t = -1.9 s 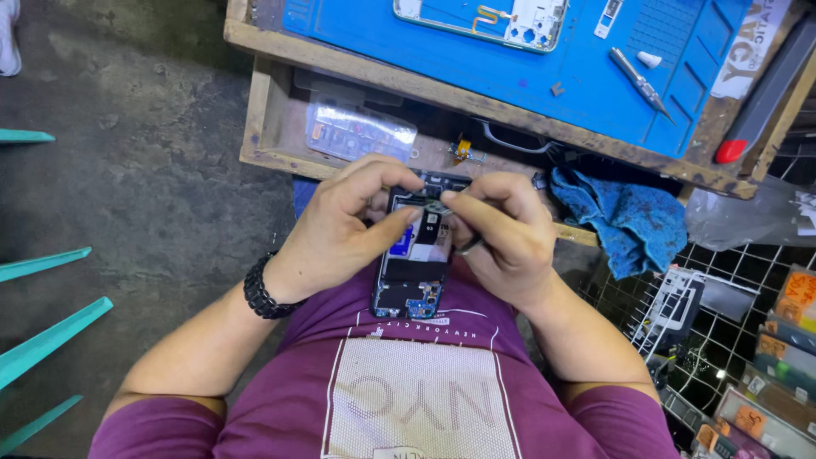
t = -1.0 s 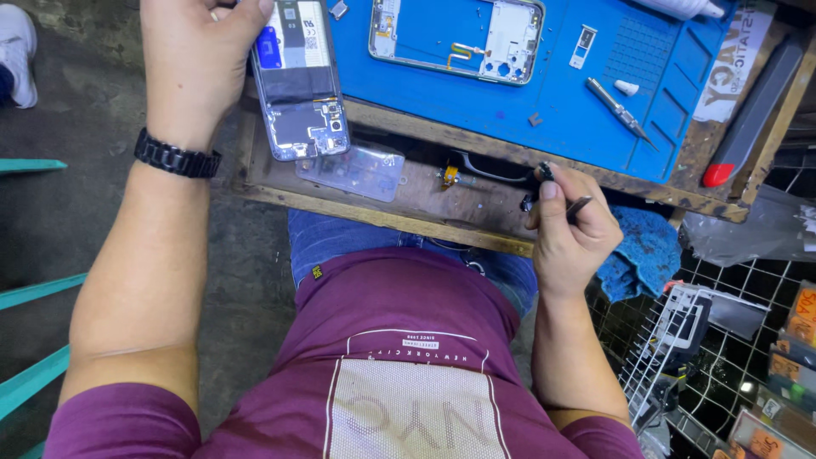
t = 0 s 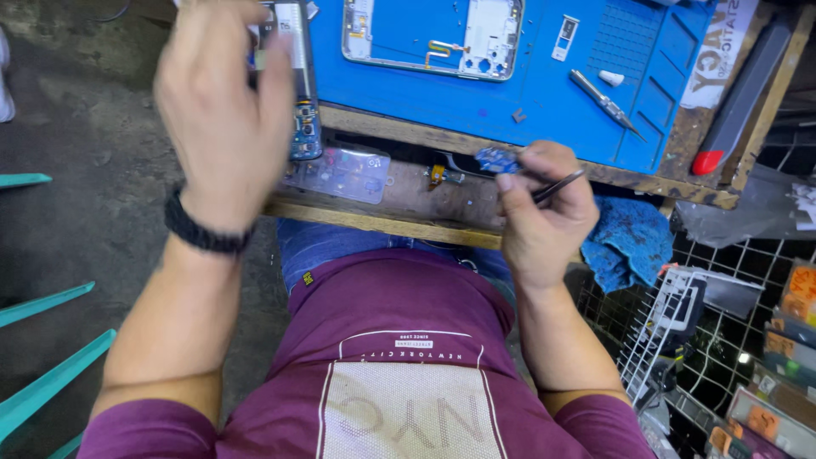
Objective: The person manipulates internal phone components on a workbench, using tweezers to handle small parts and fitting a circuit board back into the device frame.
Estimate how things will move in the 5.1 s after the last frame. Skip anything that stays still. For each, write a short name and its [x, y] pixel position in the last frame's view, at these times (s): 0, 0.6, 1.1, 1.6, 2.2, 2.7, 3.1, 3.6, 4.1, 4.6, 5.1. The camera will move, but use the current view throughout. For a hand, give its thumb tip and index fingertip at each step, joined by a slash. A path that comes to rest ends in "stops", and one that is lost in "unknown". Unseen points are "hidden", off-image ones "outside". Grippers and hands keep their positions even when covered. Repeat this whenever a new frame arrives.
small blue circuit board: [497, 161] [427, 165] [424, 172] [425, 182] [425, 182] [424, 183] [424, 185] [418, 186] [415, 185] [412, 185] [407, 180]
black tweezers: [557, 186] [533, 127] [526, 111] [467, 154] [468, 154] [462, 158] [457, 158] [463, 154] [457, 161] [449, 156] [454, 183]
tiny grey square part: [519, 116] [519, 116] hidden hidden [434, 163] [431, 163] [432, 163] hidden hidden hidden hidden
left hand: [284, 55]/[269, 42] [409, 164]/[415, 148] [409, 168]/[414, 150] [415, 174]/[424, 158] [416, 175]/[423, 159] [414, 173]/[421, 156] [410, 176]/[420, 157] [410, 177]/[417, 161] [404, 174]/[412, 156] [404, 175]/[407, 157] [398, 172]/[400, 158]
right hand: [504, 178]/[529, 160] [513, 125]/[524, 109] [494, 119]/[502, 120] [449, 160]/[449, 169] [449, 159]/[447, 170] [450, 159]/[444, 170] [451, 159]/[441, 170] [433, 171]/[438, 169] [431, 173]/[430, 164] [424, 173]/[423, 168] [422, 192]/[424, 183]

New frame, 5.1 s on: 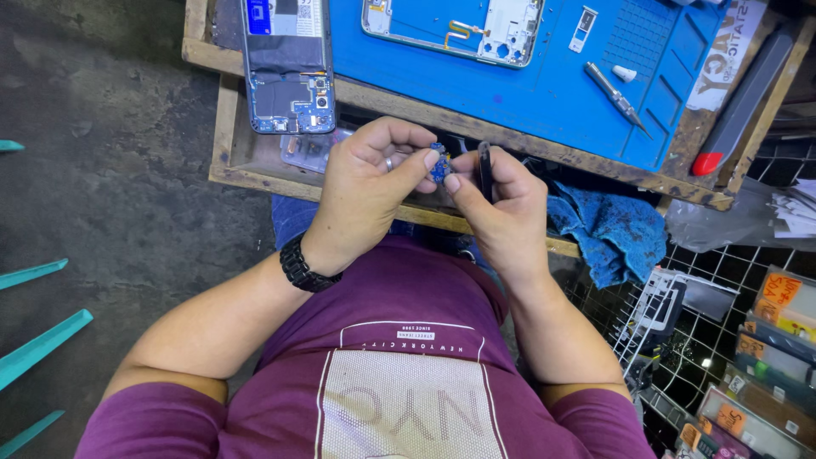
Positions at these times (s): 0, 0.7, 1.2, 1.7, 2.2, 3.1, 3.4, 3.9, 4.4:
opened smartphone with exposed battery: [287, 42] [287, 42] [287, 42] [320, 37] [309, 47] [446, 222] [445, 224] [438, 223] [428, 237]
small blue circuit board: [439, 164] [444, 168] [440, 159] [451, 127] [455, 122] [471, 169] [461, 171] [447, 172] [447, 183]
black tweezers: [486, 171] [492, 183] [491, 181] [503, 134] [506, 123] [526, 168] [511, 171] [499, 188] [487, 205]
left hand: [431, 156]/[433, 142] [439, 172]/[445, 163] [431, 174]/[433, 142] [316, 27]/outside [308, 23]/outside [445, 232]/[439, 142] [444, 238]/[440, 140] [441, 227]/[436, 146] [428, 170]/[429, 169]
right hand: [452, 178]/[454, 170] [458, 180]/[463, 181] [454, 172]/[463, 161] [471, 137]/[477, 127] [477, 130]/[478, 119] [495, 171]/[500, 162] [480, 176]/[485, 165] [467, 183]/[466, 165] [464, 195]/[464, 171]

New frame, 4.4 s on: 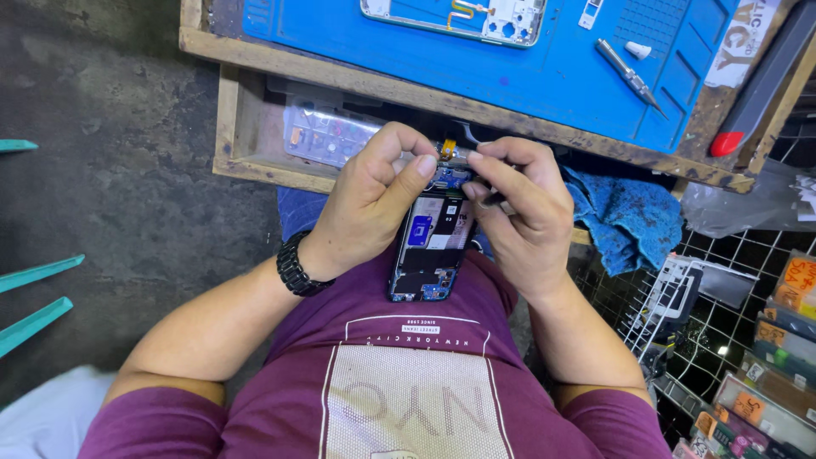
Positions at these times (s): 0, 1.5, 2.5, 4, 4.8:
black tweezers: [493, 199] [477, 207] [483, 216] [488, 212] [469, 211]
left hand: [430, 164]/[432, 163] [428, 157]/[444, 158] [447, 200]/[451, 155] stops
right hand: [469, 188]/[469, 164] [463, 191]/[474, 170] [463, 195]/[479, 178] [463, 195]/[482, 178] [470, 207]/[464, 177]

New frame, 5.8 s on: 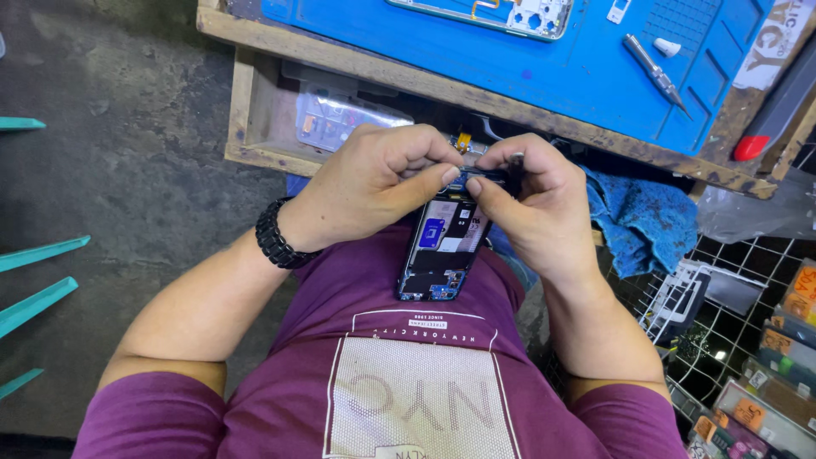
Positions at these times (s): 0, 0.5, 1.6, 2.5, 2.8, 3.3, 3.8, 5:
opened smartphone with exposed battery: [449, 233] [446, 233] [447, 217] [448, 221] [442, 219] [440, 226] stops
small blue circuit board: [467, 179] [462, 182] [459, 157] [450, 164] [456, 165] [459, 170] [458, 169] [457, 181]
black tweezers: [515, 175] [517, 167] [513, 155] [510, 156] [506, 168] [482, 214] [481, 205] [499, 205]
left hand: [451, 175]/[458, 164] [453, 185]/[446, 175] [436, 153]/[458, 142] [430, 185]/[457, 144] [433, 173]/[445, 148] [435, 170]/[446, 153] [435, 172]/[446, 157] [436, 180]/[449, 163]
right hand: [469, 184]/[481, 162] [473, 181]/[478, 162] [473, 169]/[479, 137] [458, 174]/[471, 146] [465, 191]/[476, 146] [467, 215]/[456, 183] [469, 218]/[458, 179] [463, 203]/[481, 179]

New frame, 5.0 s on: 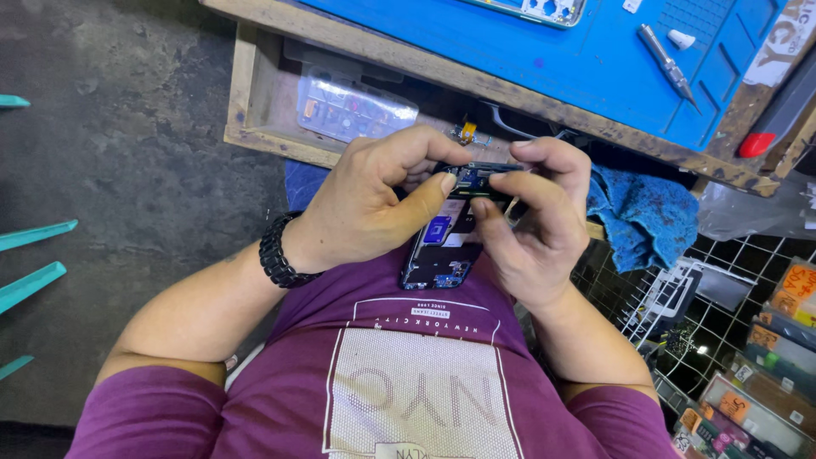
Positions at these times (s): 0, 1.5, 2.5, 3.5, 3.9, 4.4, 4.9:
small blue circuit board: [471, 180] [471, 172] [462, 172] [456, 161] stops
black tweezers: [513, 207] [525, 184] [515, 170] [519, 163] [514, 163] [513, 171] [515, 170]
left hand: [449, 179]/[463, 161] [440, 183]/[463, 154] [434, 191]/[470, 149] [442, 176]/[456, 141] [441, 178]/[455, 139] [443, 171]/[451, 140] [444, 171]/[451, 140]
right hand: [474, 203]/[495, 179] [471, 187]/[477, 155] [465, 179]/[470, 156] [462, 169]/[468, 143] [457, 166]/[465, 145] [453, 161]/[463, 144] [458, 167]/[464, 144]

